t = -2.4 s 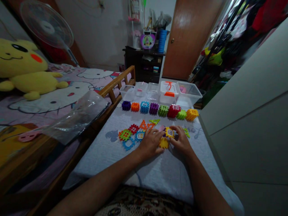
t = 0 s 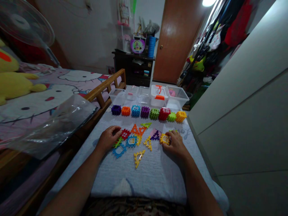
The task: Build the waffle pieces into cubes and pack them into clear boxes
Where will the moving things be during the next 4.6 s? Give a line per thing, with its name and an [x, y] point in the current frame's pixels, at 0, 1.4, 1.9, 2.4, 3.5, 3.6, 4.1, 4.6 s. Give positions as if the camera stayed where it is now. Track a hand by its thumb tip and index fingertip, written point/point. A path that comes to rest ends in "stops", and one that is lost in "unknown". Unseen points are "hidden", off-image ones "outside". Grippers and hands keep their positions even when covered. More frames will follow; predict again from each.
yellow square waffle piece with white grid: [165, 140] [182, 112] stops
green square lattice waffle piece: [118, 143] [118, 143] [118, 143] [118, 143] [115, 143] [115, 141] [121, 135] [137, 135]
lime green triangle waffle piece: [175, 131] [175, 131] [174, 132] [172, 132] [166, 132] stops
left hand: [122, 131]/[121, 130] [122, 131]/[121, 130] [122, 131]/[121, 130] [123, 132]/[121, 130] [119, 135]/[118, 130] [120, 144]/[118, 134] [122, 140]/[123, 136] [135, 132]/[138, 132]
right hand: [164, 143]/[165, 136] [184, 115]/[183, 107] [172, 130]/[171, 129] [174, 134]/[173, 131] [166, 133]/[167, 130] stops

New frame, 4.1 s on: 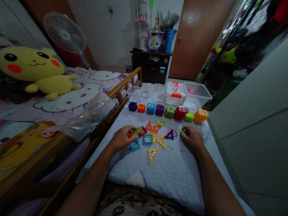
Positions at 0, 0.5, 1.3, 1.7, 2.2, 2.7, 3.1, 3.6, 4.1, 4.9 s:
green square lattice waffle piece: [136, 131] [151, 132] [154, 129] [169, 108] stops
lime green triangle waffle piece: [160, 124] [160, 124] [160, 124] [160, 124] [160, 124] [160, 124] [160, 124] [162, 123] [163, 124] [177, 144]
left hand: [138, 135]/[138, 132] [150, 129]/[152, 129] [154, 134]/[154, 126] [167, 114]/[168, 107] [170, 112]/[170, 106] [171, 112]/[172, 105] [161, 119]/[163, 118] [161, 126]/[159, 122] [161, 125]/[160, 123] [173, 145]/[176, 136]

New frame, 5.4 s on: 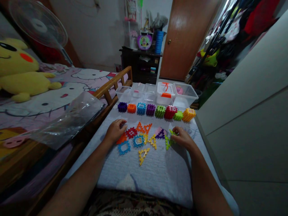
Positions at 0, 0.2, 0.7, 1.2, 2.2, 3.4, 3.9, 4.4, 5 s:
lime green triangle waffle piece: [172, 132] [170, 137] [169, 140] [169, 142] [171, 140] [179, 113] stops
lime green triangle waffle piece: [167, 142] [167, 142] [168, 141] [169, 143] [171, 140] [179, 115] hidden hidden hidden
right hand: [173, 136]/[172, 134] [171, 139]/[170, 136] [168, 144]/[170, 138] [169, 148]/[174, 147] [175, 146]/[176, 147] [180, 116]/[181, 117] [176, 126]/[177, 127] [171, 130]/[171, 131] [164, 138]/[160, 131]

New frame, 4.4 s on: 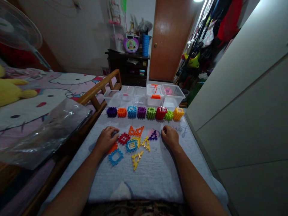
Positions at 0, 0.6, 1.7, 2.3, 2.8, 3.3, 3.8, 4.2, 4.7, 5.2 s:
dark purple triangle waffle piece: [153, 136] [153, 137] [158, 131] [149, 132] [145, 137] [123, 121] [112, 107] stops
left hand: [119, 134]/[119, 132] [118, 134]/[119, 132] [114, 131]/[116, 129] [132, 135]/[134, 131] [141, 140]/[142, 140] [120, 126]/[120, 126] [110, 113]/[109, 113] [111, 113]/[110, 113] [112, 141]/[113, 136] [121, 161]/[122, 142]
right hand: [163, 131]/[163, 132] [156, 139]/[153, 133] [157, 135]/[162, 135] [153, 136]/[155, 137] [151, 139]/[153, 140] [154, 135]/[153, 132] [155, 135]/[153, 134] [155, 135]/[153, 135] [154, 135]/[153, 135] [146, 144]/[143, 137]

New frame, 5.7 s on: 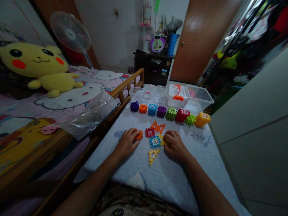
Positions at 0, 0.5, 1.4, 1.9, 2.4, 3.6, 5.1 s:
yellow square waffle piece with cutout: [161, 139] [166, 140] [182, 132] [182, 136] [209, 116] [205, 116] [205, 116]
yellow triangle waffle piece: [163, 143] [166, 143] [173, 146] [173, 146] [173, 146] [172, 144] [173, 137]
solid orange square waffle piece: [139, 136] [142, 137] [142, 137] [140, 135] [141, 135] [141, 135] [137, 124]
blue open-frame square waffle piece: hidden hidden [137, 141] [135, 138] [135, 138] [136, 139] [139, 136]
left hand: [139, 141]/[141, 134] [142, 142]/[144, 136] [141, 141]/[143, 136] [141, 138]/[142, 131] [141, 138]/[141, 132] [142, 139]/[143, 132] [137, 126]/[139, 120]
right hand: [167, 145]/[164, 141] [170, 142]/[168, 140] [185, 132]/[184, 133] [181, 139]/[181, 133] [206, 122]/[207, 113] [172, 148]/[171, 141] [175, 141]/[172, 136]

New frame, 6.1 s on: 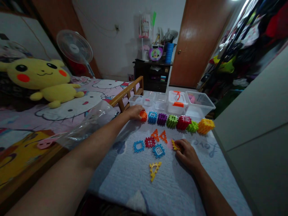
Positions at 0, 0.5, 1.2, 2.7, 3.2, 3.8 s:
blue square waffle piece with white grid: [158, 151] [158, 151] [158, 151] [161, 151] [157, 143] [135, 144]
left hand: [141, 119]/[144, 112] [141, 117]/[145, 113] [140, 155]/[142, 143] [161, 158]/[160, 148] [158, 146]/[159, 143] [137, 143]/[138, 143]
right hand: [178, 152]/[174, 145] [179, 151]/[174, 145] [178, 151]/[174, 145] [181, 146]/[178, 141] stops

